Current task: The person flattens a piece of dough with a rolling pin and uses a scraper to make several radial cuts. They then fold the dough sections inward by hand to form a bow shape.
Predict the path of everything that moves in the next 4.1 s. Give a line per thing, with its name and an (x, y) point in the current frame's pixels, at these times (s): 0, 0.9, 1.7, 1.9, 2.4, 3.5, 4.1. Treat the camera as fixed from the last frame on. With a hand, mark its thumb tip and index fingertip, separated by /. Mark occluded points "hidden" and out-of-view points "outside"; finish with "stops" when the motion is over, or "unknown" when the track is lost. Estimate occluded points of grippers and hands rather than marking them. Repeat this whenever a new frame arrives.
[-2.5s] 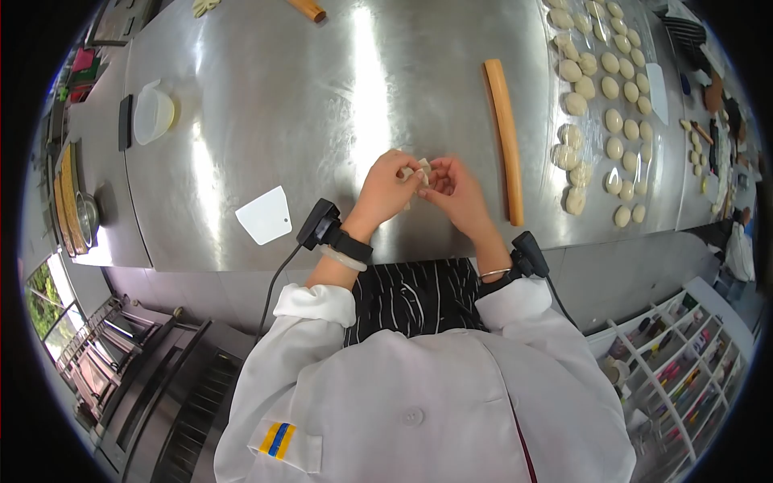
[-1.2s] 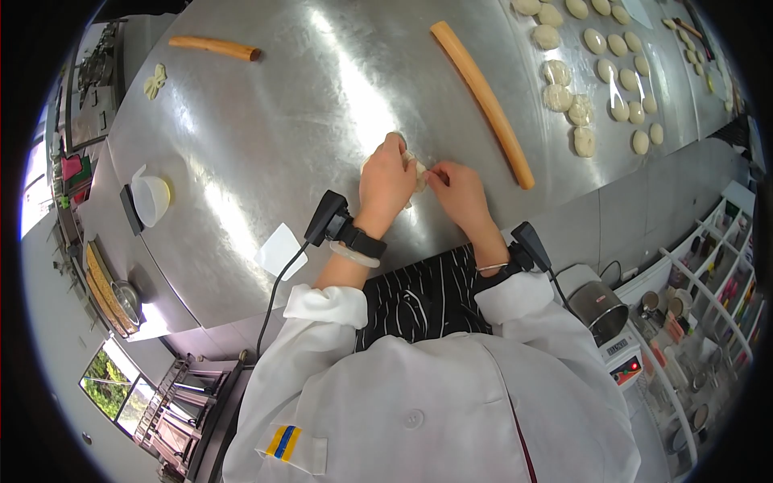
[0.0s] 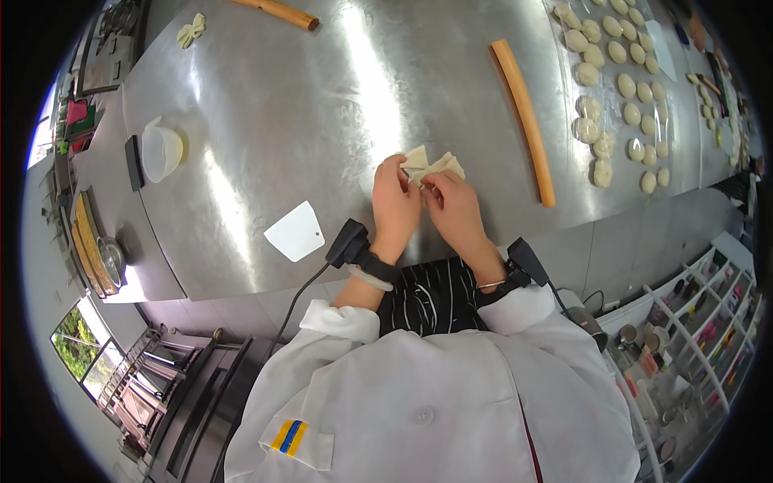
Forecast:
left hand: (408, 182)/(406, 160) (420, 163)/(416, 155) (425, 206)/(421, 197) (410, 189)/(405, 183) (408, 184)/(399, 181) (408, 192)/(408, 182) (416, 202)/(413, 187)
right hand: (423, 191)/(426, 182) (440, 178)/(446, 175) stops

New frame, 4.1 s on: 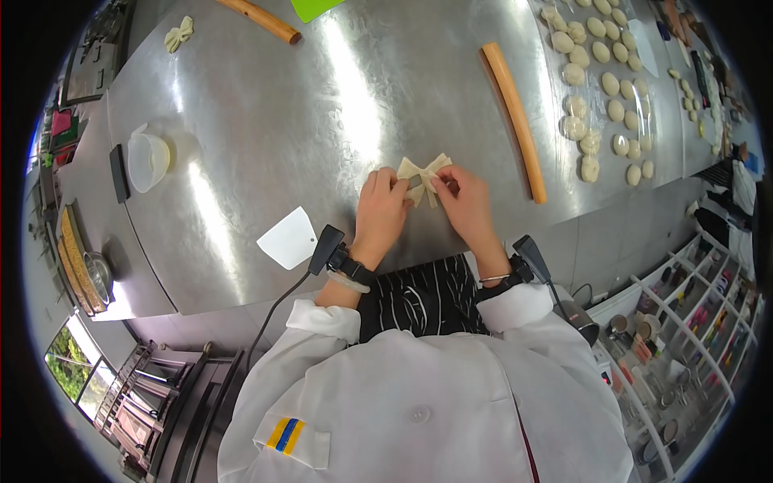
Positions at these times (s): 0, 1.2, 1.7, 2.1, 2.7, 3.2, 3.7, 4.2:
left hand: (409, 204)/(406, 189) (406, 180)/(403, 176) (415, 176)/(414, 169) (401, 177)/(405, 169) (397, 184)/(395, 177) (393, 213)/(388, 207) unknown
right hand: (433, 180)/(439, 177) (414, 193)/(422, 181) (428, 198)/(427, 194) (417, 196)/(421, 191) (413, 207)/(421, 203) (475, 248)/(478, 247) unknown

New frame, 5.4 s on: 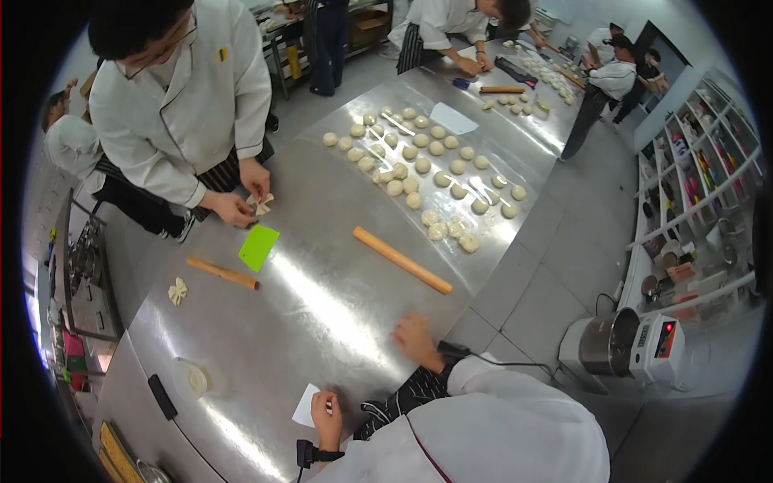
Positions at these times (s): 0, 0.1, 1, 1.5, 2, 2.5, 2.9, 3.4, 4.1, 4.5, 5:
bow-shaped dough piece: (329, 407) (335, 403) (376, 323) (400, 274) (400, 228) (416, 210) (425, 191) stops
smooth round dough piece: (413, 200) (413, 200) (413, 200) (413, 200) (413, 200) (413, 200) hidden hidden hidden (386, 227) (370, 273)
left hand: (336, 399)/(335, 397) (339, 394)/(339, 392) (380, 352)/(377, 348) (405, 276)/(398, 268) (403, 230)/(398, 223) (416, 210)/(415, 209) (416, 195)/(406, 188) (419, 206)/(418, 196) (410, 209)/(402, 203) (376, 224)/(378, 220) (372, 272)/(365, 266)
right hand: (393, 338)/(396, 333) (379, 325)/(383, 320) (396, 318)/(399, 313) (412, 243)/(417, 239) (415, 223)/(415, 219) (424, 217)/(429, 214) (428, 212)/(430, 210) (426, 215)/(428, 211) (422, 222)/(420, 216) (413, 235)/(413, 232) (407, 268)/(408, 269)

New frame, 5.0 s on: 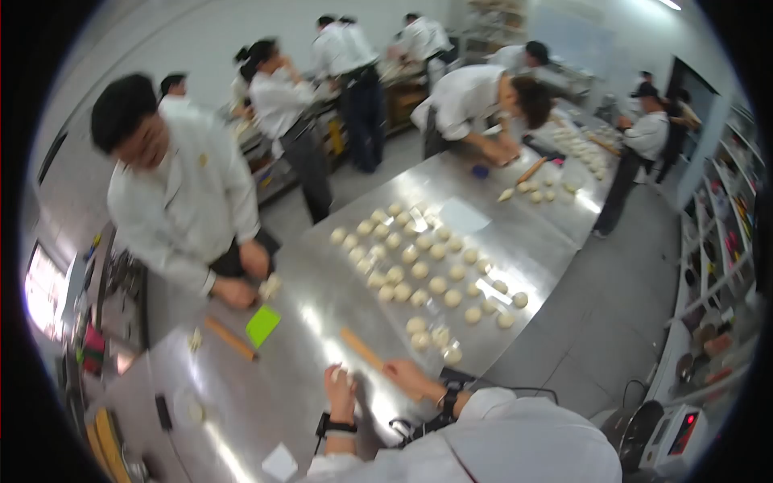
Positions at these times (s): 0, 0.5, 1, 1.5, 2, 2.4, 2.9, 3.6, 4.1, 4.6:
smooth round dough piece: (339, 372) hidden hidden hidden (357, 395) (336, 398) hidden hidden (345, 396) (345, 396)
left hand: (345, 370)/(340, 364) (308, 442)/(290, 431) (287, 464)/(276, 455) (286, 462)/(275, 455) (287, 463)/(278, 455) (288, 466)/(280, 457) (288, 464)/(280, 455) (289, 465)/(279, 456) (300, 443)/(291, 433) (366, 387)/(346, 365)
right hand: (384, 370)/(387, 370) (338, 395)/(341, 392) (338, 397)/(339, 393) (353, 392)/(351, 388) (348, 394)/(346, 390) (330, 402)/(324, 392) (312, 387)/(308, 366) (315, 403)/(308, 383) (403, 383)/(407, 373) (402, 388)/(406, 377)

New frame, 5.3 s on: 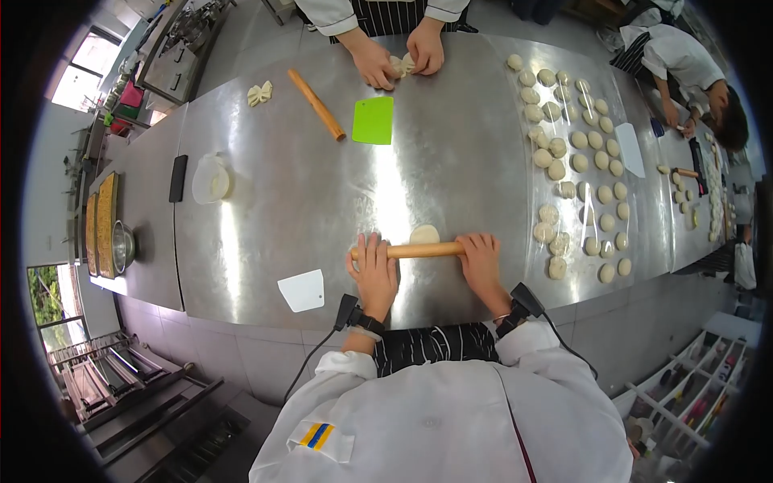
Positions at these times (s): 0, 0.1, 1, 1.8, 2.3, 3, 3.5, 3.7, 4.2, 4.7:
long wooden rolling pin: (423, 250) (423, 253) (425, 251) (527, 271) (503, 262) (435, 246) (438, 225) (437, 246) (474, 273) (532, 267)
left hand: (391, 259)/(384, 241) (392, 259)/(385, 241) (404, 266)/(392, 237) (421, 229)/(421, 225) (428, 241)/(421, 230) (407, 256)/(400, 233) (418, 213)/(405, 185) (420, 264)/(407, 234) (410, 257)/(403, 233) (467, 245)/(459, 212)
right hand: (462, 255)/(458, 241) (457, 258)/(457, 241) (454, 259)/(454, 232) (523, 321)/(526, 310) (509, 313)/(512, 301) (465, 254)/(467, 235) (456, 198)/(469, 170) (457, 248)/(462, 219) (506, 296)/(512, 287) (518, 313)/(524, 306)

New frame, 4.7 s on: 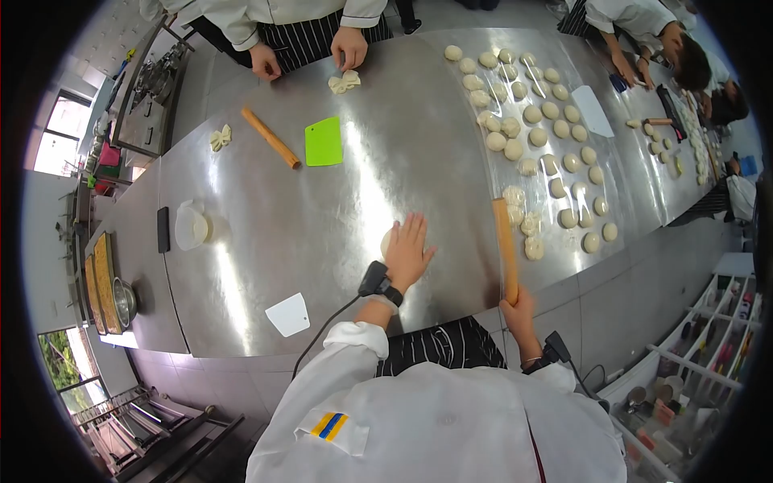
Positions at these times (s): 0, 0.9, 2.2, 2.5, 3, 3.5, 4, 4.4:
long wooden rolling pin: (507, 252) (485, 262) (460, 222) (475, 207) stops
white plastic scraper: (289, 315) (289, 315) (287, 348) (311, 330) (330, 313) (346, 290) (373, 250) (421, 302)
left hand: (433, 244)/(418, 213) (389, 245)/(369, 222) (349, 334)/(324, 311) (345, 354)/(345, 328) (322, 332)/(316, 309) (331, 280)/(327, 254) (386, 284)/(372, 247) (396, 310)/(404, 282)
right hand: (502, 301)/(507, 293) (492, 306)/(499, 299) (481, 237)/(488, 216) (462, 268)/(464, 245) (430, 294)/(426, 285) (388, 309)/(393, 304) (373, 264)/(380, 255) (422, 300)/(439, 289)

